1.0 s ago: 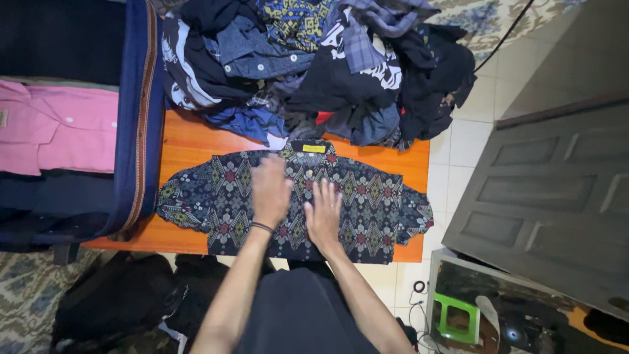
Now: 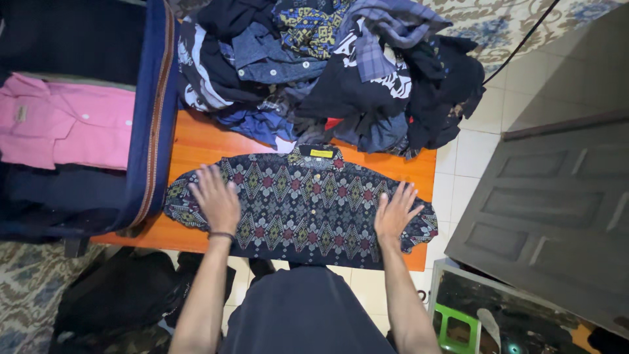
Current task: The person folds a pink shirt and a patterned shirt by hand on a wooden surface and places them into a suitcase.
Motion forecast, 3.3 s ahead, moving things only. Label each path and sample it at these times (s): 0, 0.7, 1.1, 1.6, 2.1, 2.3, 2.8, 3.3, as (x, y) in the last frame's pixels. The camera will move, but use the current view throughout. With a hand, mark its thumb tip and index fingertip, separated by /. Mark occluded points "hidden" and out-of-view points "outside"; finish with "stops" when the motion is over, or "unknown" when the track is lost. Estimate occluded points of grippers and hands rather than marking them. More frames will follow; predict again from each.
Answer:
dark patterned batik shirt: (305, 209) (305, 209) (305, 209) (307, 210) (301, 213) (304, 232) (314, 337) (307, 309)
left hand: (235, 183)/(215, 164) (236, 225)/(215, 209) (231, 229)/(218, 222) (299, 292)/(296, 282) (232, 226)/(241, 219) (213, 227)/(219, 219) outside/(127, 344) (157, 290)/(164, 270)
right hand: (384, 194)/(404, 180) (375, 232)/(393, 218) (317, 243)/(328, 225) (299, 245)/(297, 234) (347, 311)/(355, 301) (387, 328)/(388, 318) outside outside/(445, 335)

